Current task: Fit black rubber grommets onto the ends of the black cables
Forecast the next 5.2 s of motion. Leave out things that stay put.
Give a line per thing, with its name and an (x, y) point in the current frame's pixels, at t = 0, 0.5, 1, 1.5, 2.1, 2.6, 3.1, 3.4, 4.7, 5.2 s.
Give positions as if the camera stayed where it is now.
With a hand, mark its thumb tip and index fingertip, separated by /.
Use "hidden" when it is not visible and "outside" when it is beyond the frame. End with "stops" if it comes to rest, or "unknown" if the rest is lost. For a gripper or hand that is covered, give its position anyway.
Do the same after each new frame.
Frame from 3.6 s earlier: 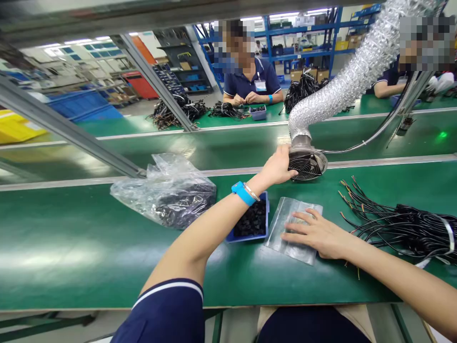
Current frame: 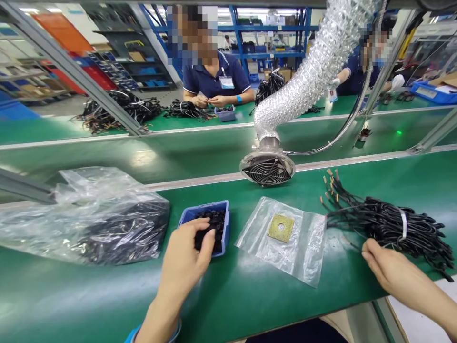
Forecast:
clear zip bag with yellow sponge: (283, 239) (283, 239) (282, 243) (297, 246) (294, 239) stops
black rubber grommet: hidden (307, 264) (302, 278) (296, 293) (286, 241) (290, 232) (299, 227) (315, 230) (328, 245) (331, 248)
black cable with stripped wire ends: (356, 248) (322, 224) hidden hidden (325, 229) (324, 230) (334, 230) (346, 234) (333, 245) (335, 247)
left hand: (210, 232)/(206, 229) (306, 269)/(313, 265) (303, 295)/(306, 291) (293, 302)/(300, 300) (288, 246)/(292, 240) (289, 235)/(293, 232) (301, 226)/(298, 224) (322, 230)/(314, 225) (337, 250)/(331, 242) (337, 252)/(331, 242)
right hand: (366, 253)/(369, 263) (325, 226)/(319, 224) (328, 198)/(326, 198) (314, 229)/(313, 209) (321, 230)/(316, 227) (321, 233)/(315, 229) (331, 230)/(326, 230) (341, 233)/(336, 236) unknown

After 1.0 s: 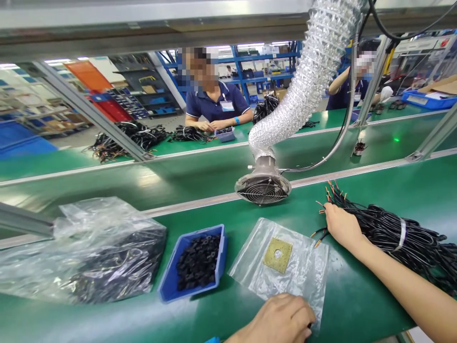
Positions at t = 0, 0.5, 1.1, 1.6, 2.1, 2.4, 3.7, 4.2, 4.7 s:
clear zip bag with yellow sponge: (281, 267) (297, 270) (293, 262) stops
black rubber grommet: (304, 309) (298, 328) (286, 265) (290, 253) (298, 249) (313, 252) (329, 268) (333, 271) (335, 272)
black cable with stripped wire ends: hidden hidden (326, 248) (326, 250) (335, 251) (346, 256) (335, 268) (337, 270) (340, 271)
left hand: (307, 329)/(310, 323) (295, 340)/(303, 337) (287, 271)/(291, 263) (289, 256)/(293, 253) (299, 248)/(297, 245) (320, 254)/(313, 246) (339, 275)/(333, 264) (339, 277)/(333, 264) (339, 279)/(338, 267)
right hand: (329, 213)/(327, 212) (316, 248)/(314, 226) (322, 251)/(317, 246) (323, 254)/(316, 249) (332, 252)/(327, 251) (341, 255)/(336, 259) unknown

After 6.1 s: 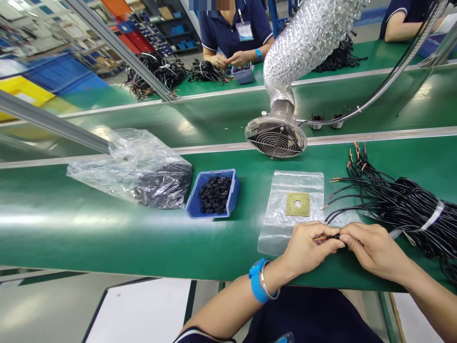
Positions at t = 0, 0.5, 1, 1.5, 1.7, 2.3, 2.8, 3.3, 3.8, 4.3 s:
black rubber grommet: (336, 236) (344, 240) (343, 260) (340, 269) (355, 297) stops
black cable with stripped wire ends: (341, 237) (358, 244) (358, 267) (345, 270) (365, 295) stops
black rubber grommet: hidden hidden hidden hidden hidden hidden (210, 185) (302, 210) (317, 225) (318, 233)
black cable with stripped wire ends: hidden hidden hidden hidden hidden (339, 218) (335, 240) (339, 240) (344, 246) (344, 245)
tied bundle of black cables: (414, 210) (427, 215) (424, 235) stops
left hand: (346, 244)/(344, 235) (348, 251)/(346, 239) (351, 276)/(347, 259) (344, 284)/(344, 274) (358, 341)/(357, 308) (226, 190)/(229, 185) (221, 185)/(223, 185) (301, 212)/(307, 208) (317, 225)/(316, 216) (322, 238)/(318, 226)
right hand: (344, 234)/(346, 246) (401, 247)/(421, 190) unknown

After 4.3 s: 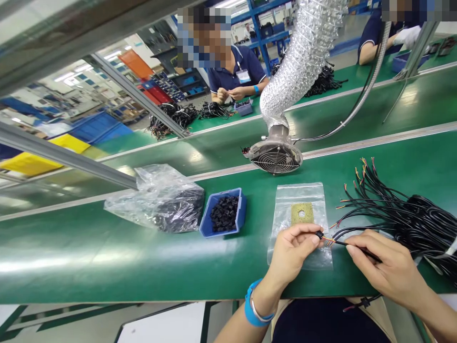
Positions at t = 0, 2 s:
black rubber grommet: (319, 234) (340, 262)
black cable with stripped wire ends: (345, 244) (345, 263)
left hand: (322, 238)/(319, 229) (346, 273)/(344, 259)
right hand: (352, 247)/(345, 247) (346, 261)/(352, 272)

